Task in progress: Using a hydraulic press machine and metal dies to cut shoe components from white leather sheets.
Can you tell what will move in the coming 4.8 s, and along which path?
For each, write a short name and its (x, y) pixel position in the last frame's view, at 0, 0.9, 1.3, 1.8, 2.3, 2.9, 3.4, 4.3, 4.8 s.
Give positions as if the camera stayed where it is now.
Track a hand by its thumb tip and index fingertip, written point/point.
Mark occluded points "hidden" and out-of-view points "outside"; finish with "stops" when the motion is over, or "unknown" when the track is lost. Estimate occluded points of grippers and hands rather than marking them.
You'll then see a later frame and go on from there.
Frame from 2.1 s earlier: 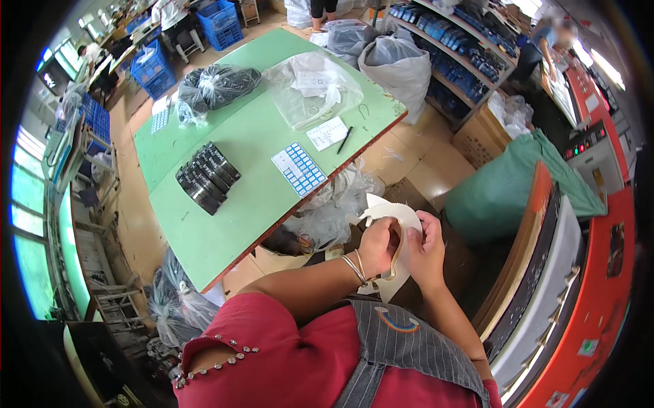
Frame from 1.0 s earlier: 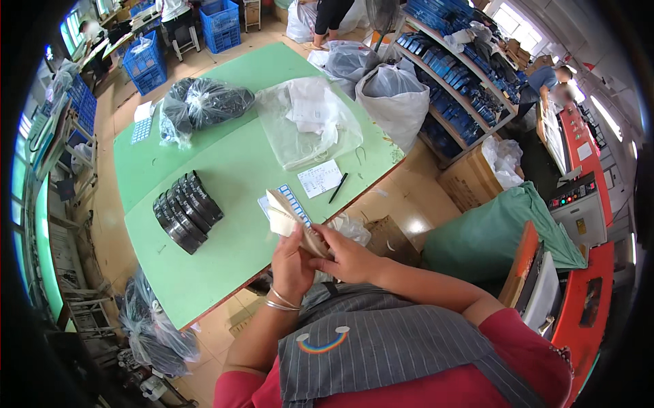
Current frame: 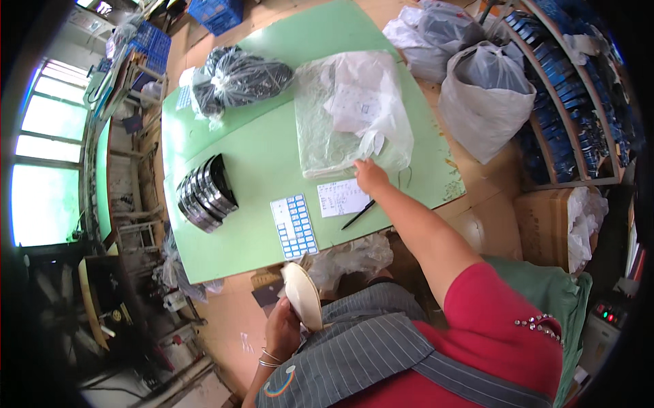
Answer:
stack of cut white leather pieces: (302, 296) (319, 290) (290, 300) (252, 297) (256, 293) (316, 296) (313, 307) (276, 323) (286, 325)
left hand: (292, 301)/(301, 290) (318, 298)/(305, 294) (287, 310)/(281, 298) (241, 309)/(240, 294) (255, 309)/(249, 284) (312, 321)/(314, 303) (311, 321)/(318, 319) (265, 338)/(274, 333) (279, 339)/(277, 329)
right hand: (357, 171)/(358, 167) (324, 305)/(314, 276) (288, 317)/(287, 290) (329, 232)/(336, 220) (307, 258)/(307, 267) (311, 305)/(308, 300) (334, 317)/(331, 311) (275, 337)/(276, 331) (316, 336)/(306, 334)

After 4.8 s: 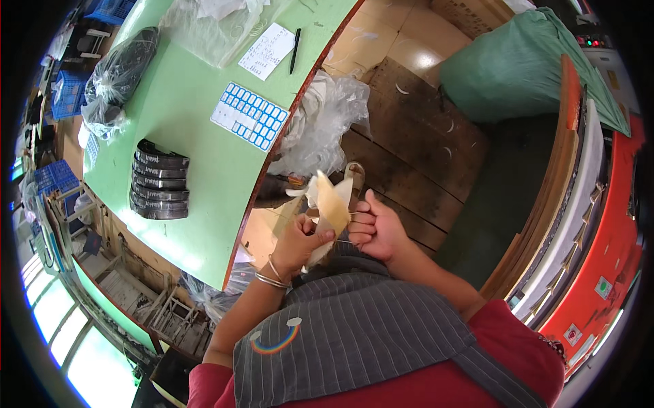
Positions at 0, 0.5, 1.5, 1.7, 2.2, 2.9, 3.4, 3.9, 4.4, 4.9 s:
stack of cut white leather pieces: (327, 212) (293, 256) (271, 229) (274, 221) (287, 235) (297, 207) (272, 152) (286, 107) (327, 97) (301, 167)
small clear plastic bag: hidden hidden (335, 153) (337, 181) (309, 187) (291, 128) (224, 104) (285, 122) (360, 81) (313, 159)
left hand: (334, 237)/(323, 229) (319, 240)/(319, 230) (274, 237)/(272, 222) (264, 225)/(275, 224) (274, 237)/(283, 224) (311, 212)/(324, 185) (264, 119)/(279, 110) (284, 116)/(283, 93) (312, 124)/(272, 79) (314, 116)/(279, 107)
right hand: (368, 194)/(356, 201) (329, 259)/(328, 260) (355, 153)/(357, 144) (364, 166)/(355, 167) (344, 189)/(345, 176) (335, 161)/(332, 148) (299, 217)/(303, 199) (316, 84)/(313, 87) (502, 63)/(491, 66) (384, 109)/(387, 100)

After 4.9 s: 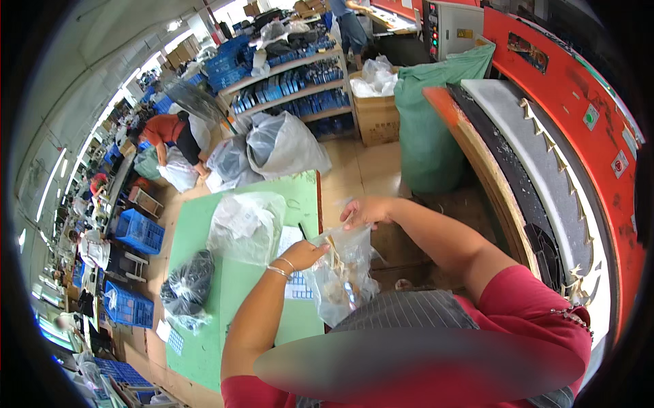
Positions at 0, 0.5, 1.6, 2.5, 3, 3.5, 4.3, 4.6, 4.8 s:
stack of cut white leather pieces: (337, 280) (341, 256) (354, 276) (354, 263) hidden hidden hidden hidden hidden
small clear plastic bag: (340, 273) (347, 254) (362, 260) (355, 249) (324, 245) (334, 257) (310, 304) (320, 313) (324, 303)
left hand: (328, 253)/(312, 261) (333, 253)/(323, 257) (345, 231)/(386, 223) (356, 217)/(357, 209) (325, 227)/(321, 217) (332, 259)/(329, 251) (315, 304)/(315, 292) (325, 300)/(326, 289) (332, 295)/(340, 289)
right hand: (351, 229)/(352, 225) (337, 208)/(334, 207) (363, 220)/(360, 221) (352, 199)/(353, 199) (332, 241)/(332, 224) (338, 278)/(336, 266) (333, 316)/(326, 304) (338, 311)/(337, 305) (335, 293)/(336, 288)

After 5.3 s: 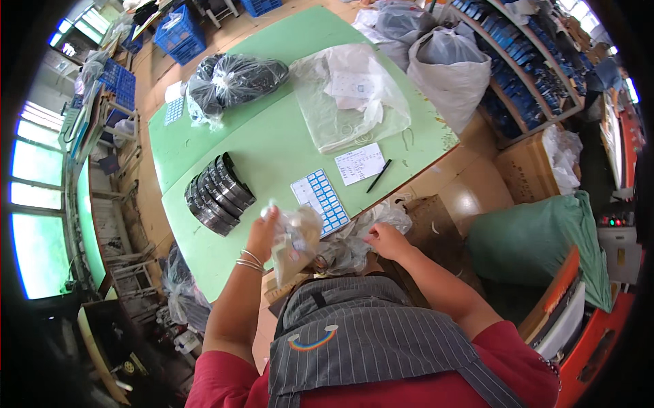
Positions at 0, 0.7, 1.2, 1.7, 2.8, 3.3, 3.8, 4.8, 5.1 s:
stack of cut white leather pieces: (293, 248) (275, 224) (275, 234) (275, 234) (275, 234) (275, 234) (275, 234) (273, 228) (259, 247)
small clear plastic bag: (292, 240) (266, 224) (271, 232) (271, 232) (271, 232) (271, 232) (271, 232) (269, 227) (253, 247)
sheet of blue-bordered labels: (321, 202) (322, 203) (343, 235) (337, 232) (343, 243) (357, 253) (354, 229) (295, 179) (295, 179)
small label sticker: hidden hidden hidden hidden hidden hidden (366, 204) (324, 244) (282, 251)
left hand: (277, 211)/(282, 220) (287, 226)/(283, 222) (325, 213)/(335, 212) (341, 220)/(342, 212) (346, 221)/(348, 215) (348, 246)/(349, 242) (345, 225)/(348, 219) (278, 226)/(278, 230) (279, 235)/(287, 235)
right hand: (363, 238)/(371, 233) (338, 213)/(343, 206) (373, 240)/(366, 232) (346, 213)/(347, 204) (349, 213)/(346, 208) (348, 234)/(345, 229) (372, 200)/(370, 201) (335, 238)/(332, 232) (287, 251)/(288, 246)

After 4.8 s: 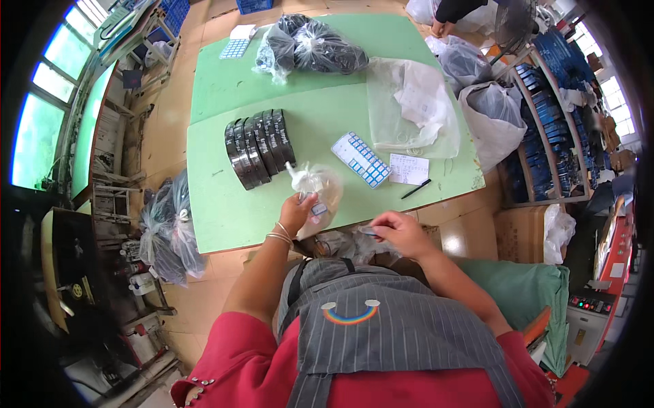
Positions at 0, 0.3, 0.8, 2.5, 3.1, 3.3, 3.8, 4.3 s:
stack of cut white leather pieces: (321, 199) (341, 209) (337, 218) hidden hidden hidden hidden hidden
small clear plastic bag: (317, 196) (334, 207) (332, 215) hidden hidden hidden hidden hidden
small label sticker: (367, 231) (338, 222) (340, 224) hidden hidden hidden hidden hidden
left hand: (315, 199)/(309, 203) (332, 207)/(336, 210) (337, 212)/(344, 213) (261, 238)/(273, 262) outside outside outside outside
right hand: (380, 228)/(377, 222) (344, 224)/(344, 220) (345, 226)/(351, 218) (348, 257)/(352, 258) outside outside outside outside

